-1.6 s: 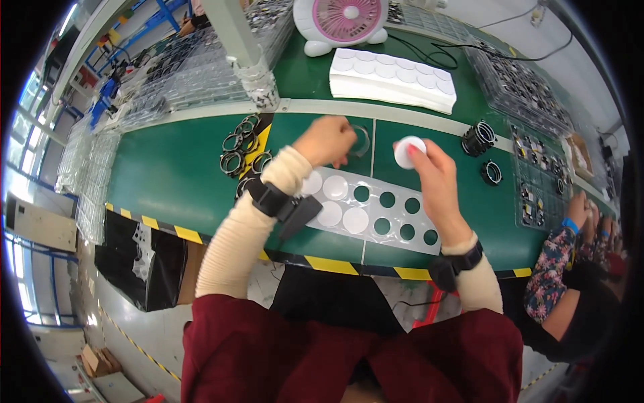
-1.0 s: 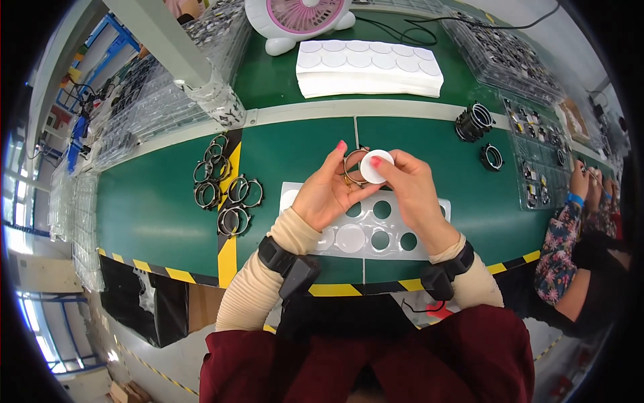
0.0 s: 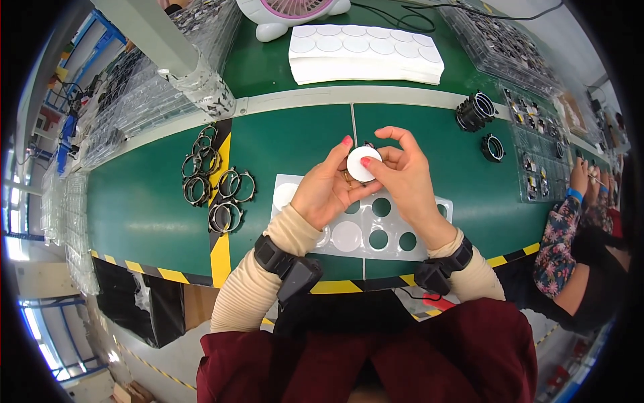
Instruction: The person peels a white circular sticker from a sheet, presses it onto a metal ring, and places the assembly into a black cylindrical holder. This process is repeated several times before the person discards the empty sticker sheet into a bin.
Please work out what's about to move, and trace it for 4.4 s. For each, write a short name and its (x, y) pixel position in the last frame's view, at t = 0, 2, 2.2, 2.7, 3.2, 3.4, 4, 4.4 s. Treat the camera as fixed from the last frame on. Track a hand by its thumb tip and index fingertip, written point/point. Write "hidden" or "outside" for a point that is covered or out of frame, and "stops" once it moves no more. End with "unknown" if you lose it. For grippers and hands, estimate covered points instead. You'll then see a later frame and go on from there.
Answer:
metal watch case ring: (363, 164) (364, 165) (365, 171) (363, 165) (353, 159) (355, 160) (417, 152) (423, 148)
white round sticker: (364, 163) (364, 166) (365, 172) (362, 166) (388, 103) (380, 116) stops
left hand: (345, 140)/(368, 149) (346, 145)/(367, 150) (348, 147)/(367, 152) (345, 143)/(363, 149) (332, 141)/(344, 158) (335, 143)/(347, 160) (327, 135)/(346, 141) (302, 144)/(297, 144)
right hand: (369, 161)/(374, 134) (360, 161)/(354, 154) (362, 163)/(354, 150) (364, 160)/(364, 138) (398, 119)/(401, 105) (388, 127)/(389, 112) (406, 167)/(415, 141) (369, 223)/(368, 194)

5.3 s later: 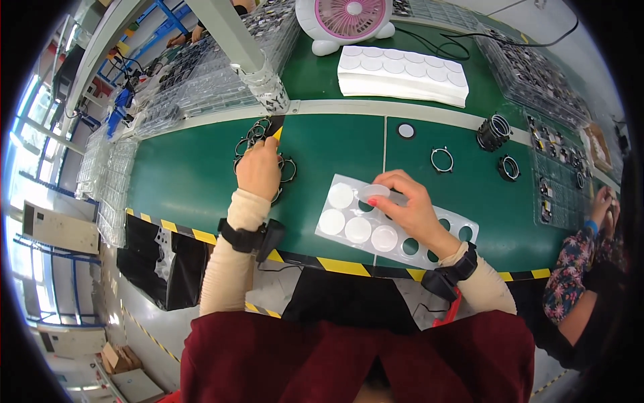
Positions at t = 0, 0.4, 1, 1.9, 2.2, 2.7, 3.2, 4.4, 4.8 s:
metal watch case ring: (313, 153) (333, 147) (385, 159) (388, 164) (389, 165) (387, 164) (388, 166) (401, 169) (421, 162)
white round sticker: (374, 194) (396, 146) (391, 157) (388, 166) (390, 168) (387, 167) (387, 168) (407, 134) (407, 134)
left hand: (280, 156)/(277, 146) (329, 145)/(334, 141) (371, 140)/(392, 148) unknown
right hand: (374, 202)/(376, 193) (398, 151)/(394, 148) (395, 156)/(394, 156) (387, 167)/(396, 157) (385, 159)/(387, 152) (385, 162)/(383, 158) (385, 174)/(383, 154) (402, 178)/(406, 146) (415, 184)/(428, 152)

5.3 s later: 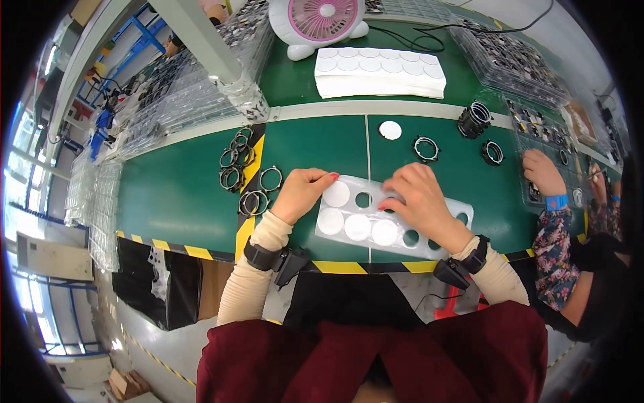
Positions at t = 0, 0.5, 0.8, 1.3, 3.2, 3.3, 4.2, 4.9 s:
metal watch case ring: (271, 179) (271, 179) (275, 177) (352, 148) (367, 163) stops
white round sticker: (336, 193) (351, 194) (357, 189) (386, 134) (369, 164) stops
left hand: (335, 172)/(333, 177) (337, 183)/(337, 195) (294, 162)/(289, 158) (340, 141)/(350, 138) (351, 142)/(371, 153) unknown
right hand: (383, 207)/(387, 188) (349, 212)/(350, 191) (357, 199)/(360, 189) (386, 138)/(379, 133) (368, 166)/(378, 153) (368, 167)/(377, 154) (361, 163)/(359, 157) (369, 160)/(375, 140)

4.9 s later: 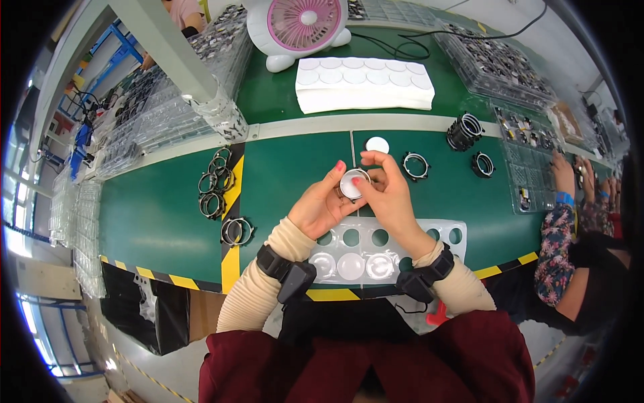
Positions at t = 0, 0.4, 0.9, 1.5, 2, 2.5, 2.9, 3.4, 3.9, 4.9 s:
white sticker sheet with round holes: (393, 251) (393, 251) (393, 251) (393, 238) stops
metal watch case ring: (354, 184) (349, 177) (417, 158) stops
metal watch case ring: (238, 231) (238, 231) (238, 231) (238, 231) (238, 231) (241, 228) (281, 168) (355, 176) (355, 185) (354, 184)
white round sticker: (353, 184) (378, 141) stops
white round sticker: (322, 266) (322, 266) (322, 266) (322, 266) (325, 253) (345, 222) (378, 159) (368, 173) (360, 177) (354, 183)
left hand: (334, 163)/(355, 170) (333, 163)/(342, 174) (334, 158)/(358, 167) (316, 191)/(314, 191) (321, 219)/(326, 230) (233, 226)/(226, 218) (274, 173)/(274, 164) (339, 159)/(359, 163) (338, 162)/(359, 172) (339, 164)/(359, 171)
right hand: (357, 181)/(362, 160) (383, 139)/(387, 129) (410, 177)/(418, 146) (371, 229)/(373, 210) (337, 249)/(332, 224) (350, 222)/(353, 209) (379, 151)/(375, 146) (373, 166)/(369, 168) (364, 174)/(371, 164) (357, 184)/(367, 172)

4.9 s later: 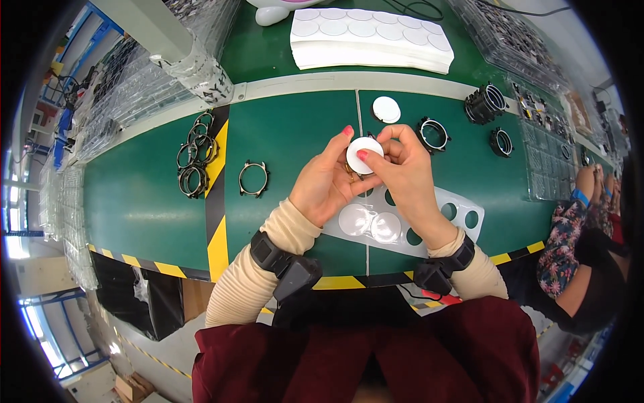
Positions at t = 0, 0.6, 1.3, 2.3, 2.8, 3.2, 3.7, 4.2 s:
white sticker sheet with round holes: (402, 215) (402, 215) (402, 215) (402, 215) (414, 226) (396, 229) (370, 225) (370, 225)
metal watch case ring: (363, 156) (367, 160) (352, 145) (435, 136) stops
metal watch case ring: (254, 178) (254, 178) (254, 178) (254, 178) (254, 178) (254, 178) (253, 173) (279, 146)
white round sticker: (364, 155) (367, 159) (354, 149) (388, 111) stops
white round sticker: (354, 220) (354, 220) (354, 220) (354, 220) (354, 220) (353, 229) (358, 208) (358, 157)
left hand: (344, 130)/(368, 140) (347, 133)/(370, 141) (333, 125)/(356, 135) (325, 119)/(346, 117) (348, 189)/(345, 177) (350, 207)/(353, 206) (260, 156)/(248, 143) (269, 136)/(275, 118)
right hand: (365, 155)/(377, 141) (354, 156)/(353, 143) (367, 152)/(369, 132) (419, 157)/(429, 117) (369, 224)/(367, 178) (365, 236)/(360, 210) (353, 220)/(359, 206) (352, 168)/(349, 157)

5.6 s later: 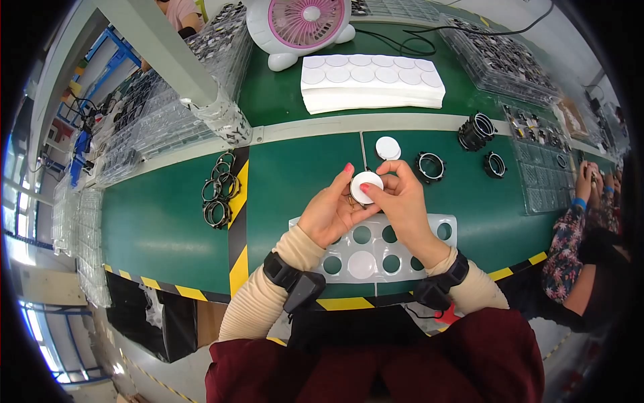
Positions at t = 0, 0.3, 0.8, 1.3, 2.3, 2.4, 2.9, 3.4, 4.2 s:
white sticker sheet with round holes: (376, 249) (376, 249) (376, 249) (376, 249) (376, 249) (376, 249) (376, 249) (376, 249) (345, 260)
metal watch case ring: (365, 189) (365, 190) (366, 194) (366, 195) (356, 179) (358, 182) (432, 160) stops
white round sticker: (366, 187) (366, 188) (365, 195) (365, 196) (384, 135) (381, 144) stops
white round sticker: (361, 265) (361, 265) (361, 265) (361, 265) (361, 265) (361, 265) (361, 265) (361, 265) (355, 283)
left hand: (346, 165)/(366, 177) (348, 167)/(367, 177) (350, 169)/(370, 178) (347, 173)/(366, 181) (338, 165)/(348, 178) (341, 168)/(350, 181) (351, 168)/(374, 176) (326, 178)/(331, 179) (328, 248)/(325, 244)
right hand: (366, 188)/(377, 172) (367, 189)/(375, 176) (356, 190)/(359, 174) (359, 194)/(357, 178) (389, 137)/(392, 127) (386, 141)/(390, 130) (425, 180)/(432, 144) (366, 241)/(371, 201) (367, 272)/(364, 267)

